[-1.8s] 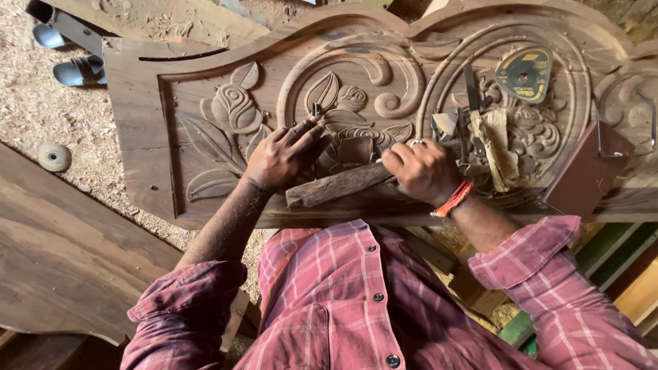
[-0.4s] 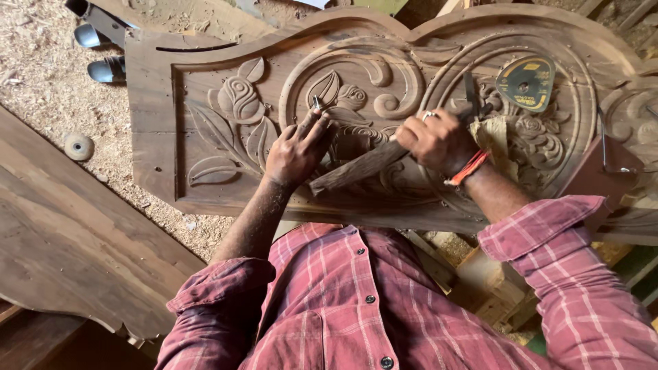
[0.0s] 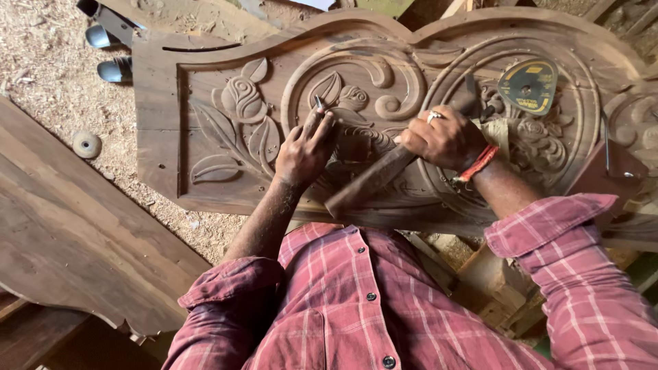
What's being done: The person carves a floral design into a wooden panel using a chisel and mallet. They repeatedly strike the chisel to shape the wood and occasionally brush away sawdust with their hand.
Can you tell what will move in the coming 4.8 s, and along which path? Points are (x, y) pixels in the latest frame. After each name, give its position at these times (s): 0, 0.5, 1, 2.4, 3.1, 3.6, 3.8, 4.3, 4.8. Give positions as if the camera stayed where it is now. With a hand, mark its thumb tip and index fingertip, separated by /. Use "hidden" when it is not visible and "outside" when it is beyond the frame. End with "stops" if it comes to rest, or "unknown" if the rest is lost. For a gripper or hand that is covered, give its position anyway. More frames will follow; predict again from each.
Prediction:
thin metal chisel: (320, 108) (319, 108) (306, 144) (315, 126) (315, 128) (313, 124) (314, 105) (313, 97) (308, 99)
wooden stick mallet: (399, 158) (402, 155) (353, 192) (329, 187) (338, 195) (341, 191) (346, 180) (364, 162) (372, 153)
left hand: (325, 142)/(337, 122) (327, 135)/(337, 116) (307, 147)/(321, 133) (307, 138)/(327, 121) (306, 137)/(329, 123) (303, 131)/(328, 120) (305, 135)/(325, 119) (308, 133)/(327, 117) (311, 134)/(326, 117)
right hand: (402, 134)/(412, 132) (404, 137)/(407, 132) (385, 166)/(383, 166) (364, 178)/(362, 173) (366, 175)/(368, 169) (376, 172)/(373, 164) (382, 162)/(380, 157) (391, 153)/(388, 146) (395, 139)/(395, 138)

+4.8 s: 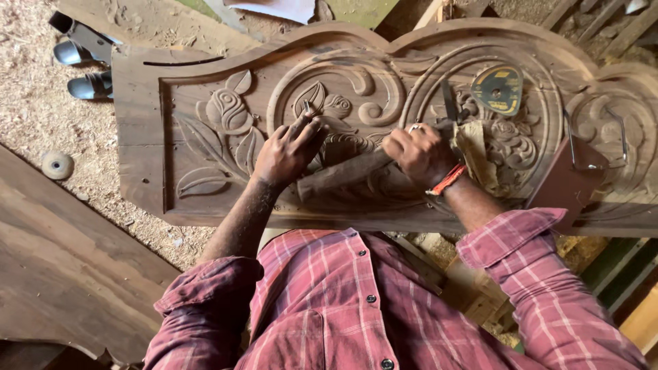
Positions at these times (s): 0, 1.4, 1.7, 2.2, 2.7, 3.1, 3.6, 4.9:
thin metal chisel: (308, 111) (288, 125) (292, 113) (290, 122) (294, 125) (295, 124) (299, 128) (306, 120)
wooden stick mallet: (372, 161) (362, 195) (341, 200) (311, 197) (306, 182) (305, 178) (314, 194) (336, 181)
left hand: (312, 145)/(326, 128) (287, 132)/(299, 118) (286, 133)/(300, 118) (278, 128)/(303, 116) (286, 134)/(305, 118) (288, 134)/(306, 119) (288, 137)/(304, 121) (291, 140)/(315, 121)
right hand: (394, 148)/(395, 146) (394, 174)/(394, 170) (369, 186)/(371, 178) (329, 202)/(348, 174) (335, 184)/(340, 167) (336, 181)/(340, 173) (346, 182)/(349, 174) (368, 163)/(366, 157)

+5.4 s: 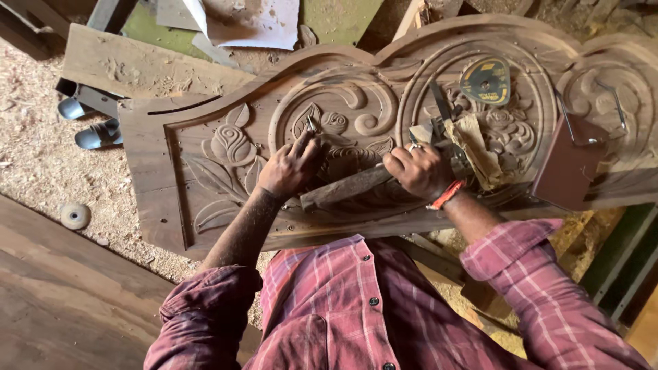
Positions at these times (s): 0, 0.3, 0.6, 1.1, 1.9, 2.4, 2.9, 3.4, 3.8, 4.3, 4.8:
thin metal chisel: (311, 126) (307, 126) (304, 127) (219, 193) (291, 163) hidden hidden hidden hidden hidden hidden
wooden stick mallet: (372, 178) (377, 176) (386, 172) (387, 173) (398, 127) (288, 176) (276, 146) (262, 167) (265, 140) (242, 152) (263, 131)
left hand: (309, 163)/(327, 142) (310, 163)/(324, 140) (311, 163)/(319, 142) (221, 187)/(223, 186) (292, 155)/(288, 143) (299, 160)/(292, 151) (297, 148)/(282, 143) (296, 147)/(283, 144) (292, 143)/(284, 138) (289, 139)/(292, 139) (294, 138)/(296, 139)
right hand: (390, 161)/(389, 156) (392, 155)/(393, 154) (393, 158)/(393, 155) (400, 191)/(414, 182) (402, 176)/(406, 171) (328, 177)/(318, 137) (260, 149)/(259, 146) (259, 158)/(241, 154) (253, 153)/(249, 146) (244, 152)/(237, 145) (256, 142)/(259, 135)

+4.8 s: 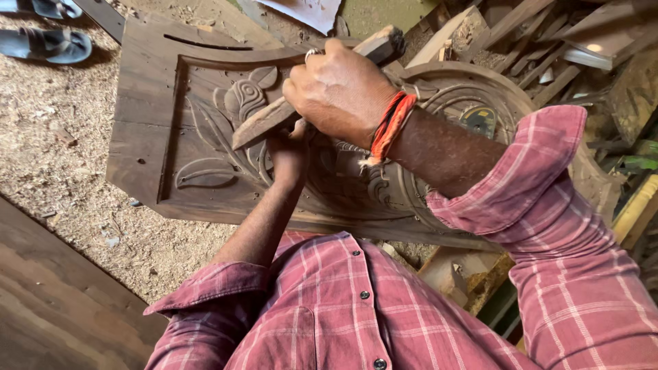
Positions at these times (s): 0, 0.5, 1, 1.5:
right hand: (302, 96)/(309, 91) (306, 88)/(310, 83) (318, 83)/(320, 76) (331, 79)/(308, 59)

